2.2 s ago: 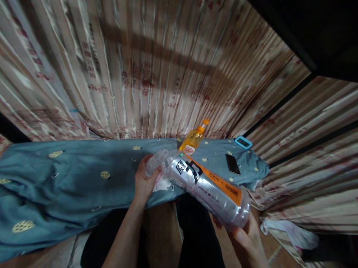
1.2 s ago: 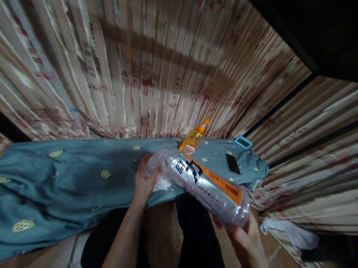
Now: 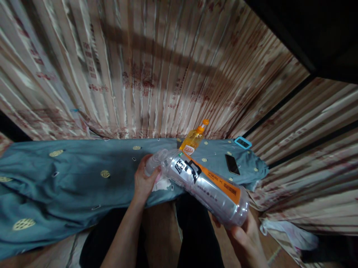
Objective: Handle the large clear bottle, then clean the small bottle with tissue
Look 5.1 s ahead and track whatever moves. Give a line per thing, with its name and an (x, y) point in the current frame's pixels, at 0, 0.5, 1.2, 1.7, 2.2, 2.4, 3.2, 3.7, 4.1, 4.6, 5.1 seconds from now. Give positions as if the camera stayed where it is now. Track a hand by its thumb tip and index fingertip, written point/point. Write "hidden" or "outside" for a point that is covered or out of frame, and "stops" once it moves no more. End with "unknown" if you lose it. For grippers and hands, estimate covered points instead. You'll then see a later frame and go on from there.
large clear bottle with orange label: (205, 187) (205, 186) (205, 185) (206, 185) (205, 183) (205, 183) (206, 180) stops
right hand: (232, 226)/(227, 190) (231, 223)/(228, 188) (232, 218)/(230, 187) (232, 216)/(229, 187) (233, 215)/(230, 183) (232, 213)/(229, 182) (232, 209)/(230, 179) (233, 209)/(231, 179) (234, 208)/(232, 178) (233, 207)/(232, 176) (234, 208)/(233, 175)

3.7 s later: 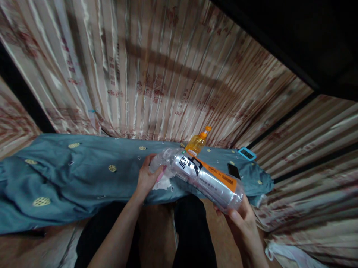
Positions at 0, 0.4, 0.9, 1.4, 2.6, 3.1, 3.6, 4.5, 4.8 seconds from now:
right hand: (228, 206)/(230, 181) (229, 206)/(230, 180) (229, 206)/(231, 179) (229, 206)/(231, 177) (231, 202)/(233, 174) (231, 200)/(234, 173) (231, 199)/(232, 171) stops

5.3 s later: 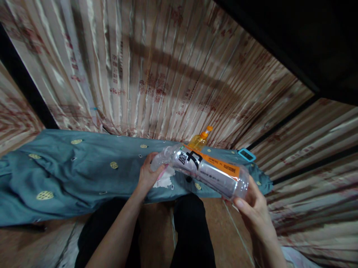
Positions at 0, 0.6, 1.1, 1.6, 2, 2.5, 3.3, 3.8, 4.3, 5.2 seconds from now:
large clear bottle with orange label: (206, 170) (207, 170) (207, 170) (208, 169) (203, 169) (190, 171) (130, 176) (115, 155) (116, 157) (119, 159)
black bottle cap: (189, 179) (189, 179) (189, 179) (189, 179) (189, 179) (189, 179) (189, 179) (189, 179) (189, 179) (166, 151)
left hand: (163, 164)/(159, 156) (164, 164)/(159, 156) (164, 165)/(159, 156) (165, 164)/(159, 156) (165, 164)/(158, 155) (165, 165)/(158, 154) (139, 182)/(126, 178) (130, 161)/(112, 155) unknown
right hand: (233, 195)/(237, 166) (234, 196)/(236, 165) (233, 194)/(237, 164) (234, 191)/(234, 169) (231, 185)/(223, 181) (212, 187)/(192, 185) (158, 185)/(134, 198) (179, 183)/(179, 177) (184, 179)/(185, 174) (168, 155)/(161, 151)

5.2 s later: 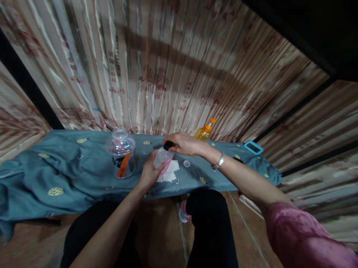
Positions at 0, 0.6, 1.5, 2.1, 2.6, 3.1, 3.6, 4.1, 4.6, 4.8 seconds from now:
large clear bottle with orange label: (122, 155) (122, 155) (122, 155) (122, 155) (122, 155) (124, 149) (126, 147) (128, 148) (129, 149) (130, 150)
white bottle cap: (187, 163) (187, 163) (187, 163) (187, 163) (185, 162) (172, 146) (133, 133) (124, 133) (126, 136) (127, 133)
left hand: (166, 162)/(161, 151) (167, 162)/(161, 151) (167, 163)/(161, 151) (167, 164)/(160, 149) (150, 168)/(135, 147) (136, 154)/(108, 138) (135, 155)/(114, 141) (137, 155)/(116, 141) stops
right hand: (171, 149)/(164, 145) (165, 149)/(168, 146) (159, 146)/(171, 145) (170, 146)/(170, 141) (180, 165)/(181, 160) (167, 153)/(167, 143) (135, 141)/(127, 127) (129, 138)/(120, 131) (132, 141)/(122, 137) (124, 140)/(127, 134)

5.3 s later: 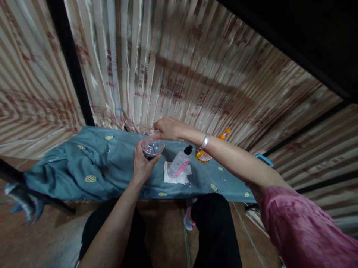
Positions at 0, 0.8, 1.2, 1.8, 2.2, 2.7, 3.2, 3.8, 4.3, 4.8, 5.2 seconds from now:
white tissue: (177, 174) (177, 174) (177, 174) (178, 175) (186, 167) (184, 152) (185, 155) (184, 155) (188, 158) (193, 162) (188, 171)
left hand: (159, 154)/(144, 140) (158, 154)/(138, 137) (168, 161)/(150, 139) (182, 169)/(175, 156) (183, 166)/(177, 160) (184, 169)/(179, 162) (181, 172)/(180, 161) (185, 172)/(180, 163) unknown
right hand: (153, 138)/(156, 133) (161, 137)/(163, 124) (192, 169)/(193, 164) (180, 170)/(181, 166) (192, 163)/(192, 160) (191, 155)/(191, 152) (183, 157)/(185, 150) (182, 152)/(184, 149) unknown

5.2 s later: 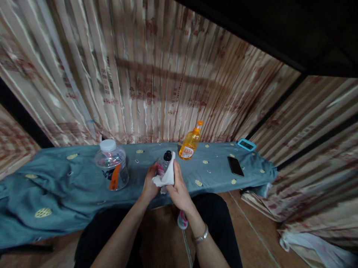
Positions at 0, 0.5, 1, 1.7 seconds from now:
white tissue: (167, 175) (171, 160) (169, 161) (165, 158)
right hand: (164, 183)/(171, 160) (163, 161)/(164, 157) (166, 170)/(166, 156) (163, 159)/(166, 152)

